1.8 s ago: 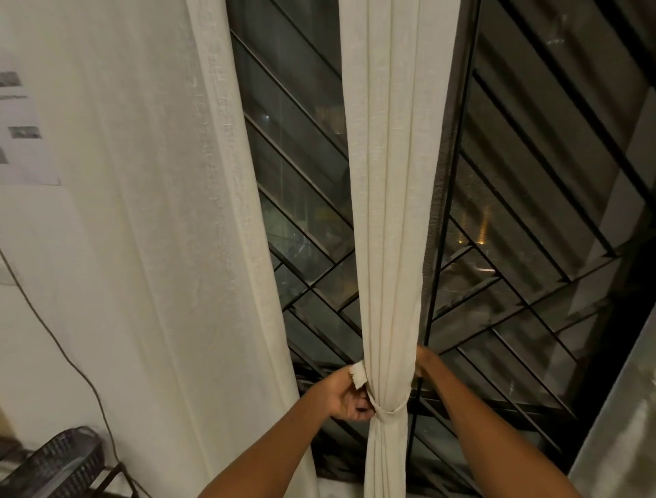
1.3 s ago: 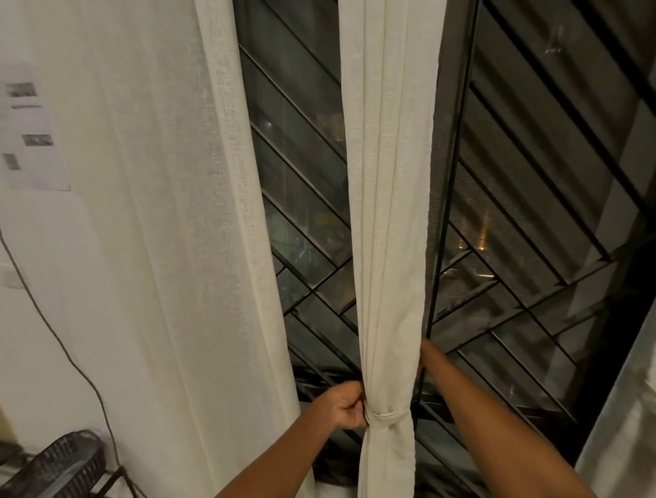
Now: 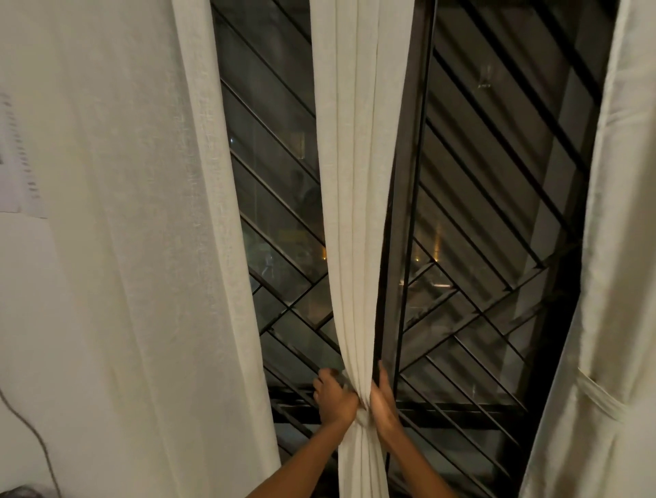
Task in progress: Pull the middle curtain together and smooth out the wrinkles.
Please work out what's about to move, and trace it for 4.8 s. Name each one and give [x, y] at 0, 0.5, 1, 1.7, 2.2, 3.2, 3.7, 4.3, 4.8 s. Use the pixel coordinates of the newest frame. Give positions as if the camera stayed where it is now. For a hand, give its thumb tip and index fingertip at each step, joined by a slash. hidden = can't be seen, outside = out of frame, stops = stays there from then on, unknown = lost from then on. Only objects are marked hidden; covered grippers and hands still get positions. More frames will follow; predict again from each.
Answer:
cream pleated curtain: [355, 252] [366, 247] [368, 247] [362, 248] [358, 244] [354, 215] hidden hidden hidden
left hand: [353, 386]/[343, 375] [360, 369]/[365, 372] [352, 380]/[349, 378] [336, 327]/[338, 324] [330, 261]/[322, 248] [355, 29]/outside unknown
right hand: [367, 375]/[377, 360] [371, 373]/[359, 375] [372, 373]/[357, 375] [401, 324]/[383, 325] [404, 270]/[419, 249] [341, 151]/[356, 103] unknown

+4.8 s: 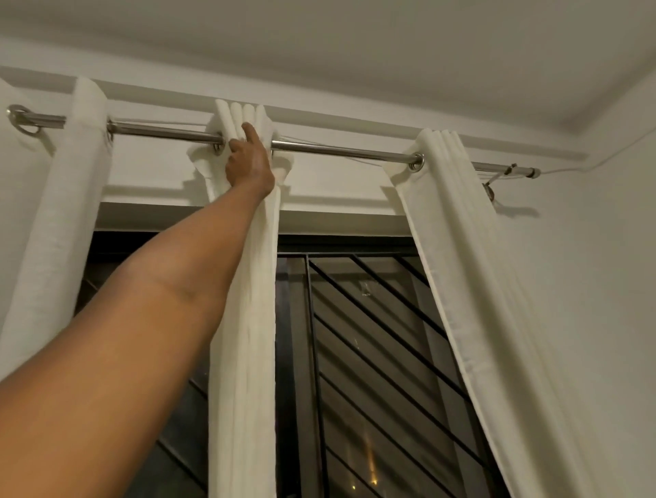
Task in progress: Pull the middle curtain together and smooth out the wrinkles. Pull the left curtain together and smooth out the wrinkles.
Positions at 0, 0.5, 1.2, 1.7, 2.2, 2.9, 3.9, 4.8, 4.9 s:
cream pleated curtain: hidden hidden hidden hidden hidden outside [176, 288] stops
cream pleated curtain: [36, 287] [36, 287] [36, 287] [36, 287] [36, 287] [36, 287] outside [1, 426] [19, 432]

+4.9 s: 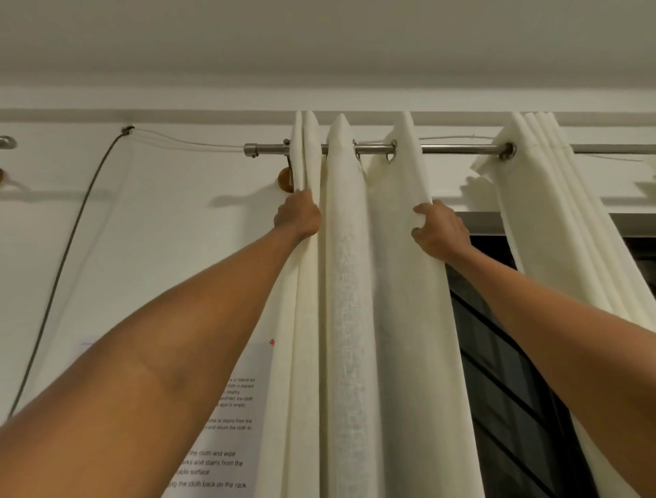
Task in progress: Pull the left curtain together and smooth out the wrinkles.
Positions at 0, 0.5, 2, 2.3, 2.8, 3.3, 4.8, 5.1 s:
cream pleated curtain: [364, 390] [381, 378] [349, 419] [350, 461] outside outside outside outside
left hand: [311, 207]/[310, 199] [358, 194]/[363, 202] [337, 244]/[341, 229] [332, 281]/[334, 278] [332, 344]/[339, 349] [326, 472]/[339, 495] outside outside
right hand: [420, 232]/[420, 210] [404, 222]/[402, 210] [346, 246]/[339, 234] [342, 268]/[359, 265] [359, 336]/[362, 336] [367, 460]/[361, 467] outside outside

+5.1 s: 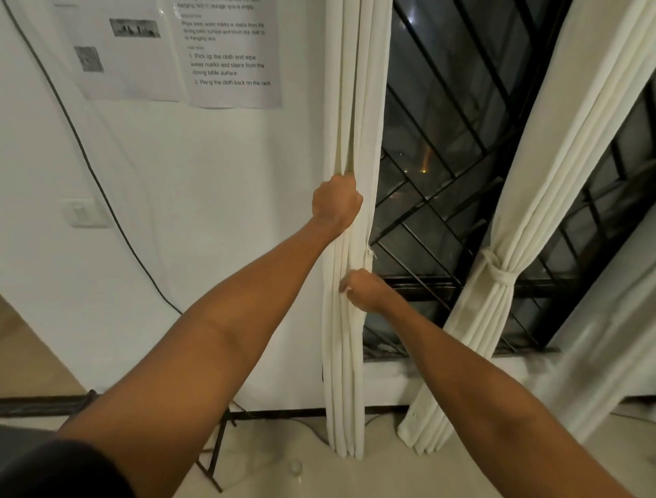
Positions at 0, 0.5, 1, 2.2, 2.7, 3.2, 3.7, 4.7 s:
cream pleated curtain: [351, 164] [352, 163] [357, 179] [356, 175] [357, 174] [356, 180] [355, 213] [349, 324]
left hand: [355, 186]/[348, 180] [374, 183]/[322, 163] [358, 218]/[347, 213] [356, 257]/[352, 243] [351, 227]/[346, 207] [365, 244]/[347, 240] [372, 285]/[359, 289] [359, 365]/[354, 363]
right hand: [354, 286]/[347, 288] [332, 231]/[365, 215] [344, 247]/[366, 233] [349, 289]/[360, 276] [345, 273]/[354, 238] [342, 274]/[357, 259] [346, 310]/[356, 296] [345, 388]/[349, 390]

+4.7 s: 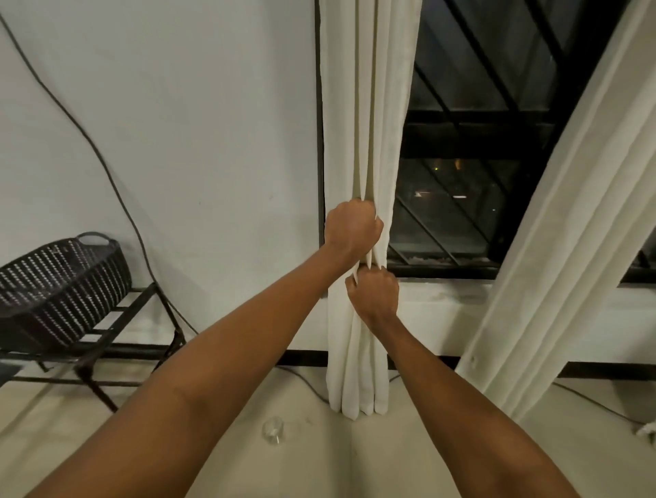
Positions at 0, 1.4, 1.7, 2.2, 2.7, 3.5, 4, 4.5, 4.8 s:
cream pleated curtain: [362, 133] [355, 196] [359, 189] [360, 191] [353, 196] [357, 179] [359, 69] outside outside
left hand: [378, 212]/[368, 217] [366, 272]/[349, 278] [369, 274]/[349, 280] [360, 288]/[354, 295] [364, 288]/[356, 283] [362, 258]/[349, 242] unknown
right hand: [352, 276]/[359, 283] [329, 392]/[341, 407] [327, 395]/[337, 393] [328, 376]/[351, 378] [334, 330]/[345, 323] [335, 376]/[338, 373] unknown

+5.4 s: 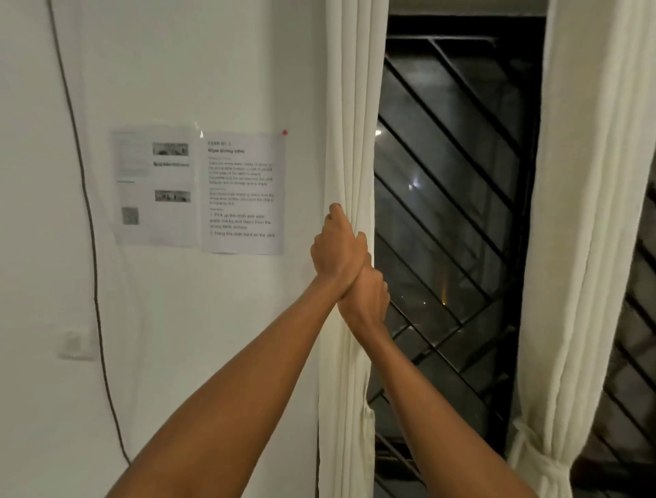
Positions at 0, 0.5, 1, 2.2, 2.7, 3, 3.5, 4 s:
cream pleated curtain: [346, 277] [346, 270] [345, 289] [348, 295] [347, 293] [351, 292] stops
cream fabric tieback strap: [369, 442] [369, 442] hidden [373, 446] [402, 473] [421, 487] [421, 455] [411, 463]
left hand: [361, 227]/[340, 211] [359, 193]/[347, 196] [355, 320]/[344, 326] [342, 375]/[336, 372] [335, 384]/[332, 382] [333, 391]/[332, 393] stops
right hand: [348, 269]/[355, 263] [347, 231]/[349, 235] [345, 355]/[345, 360] [379, 408]/[380, 405] [382, 422]/[393, 432] [384, 440]/[396, 445] [398, 436]/[400, 428] [407, 451]/[402, 443]

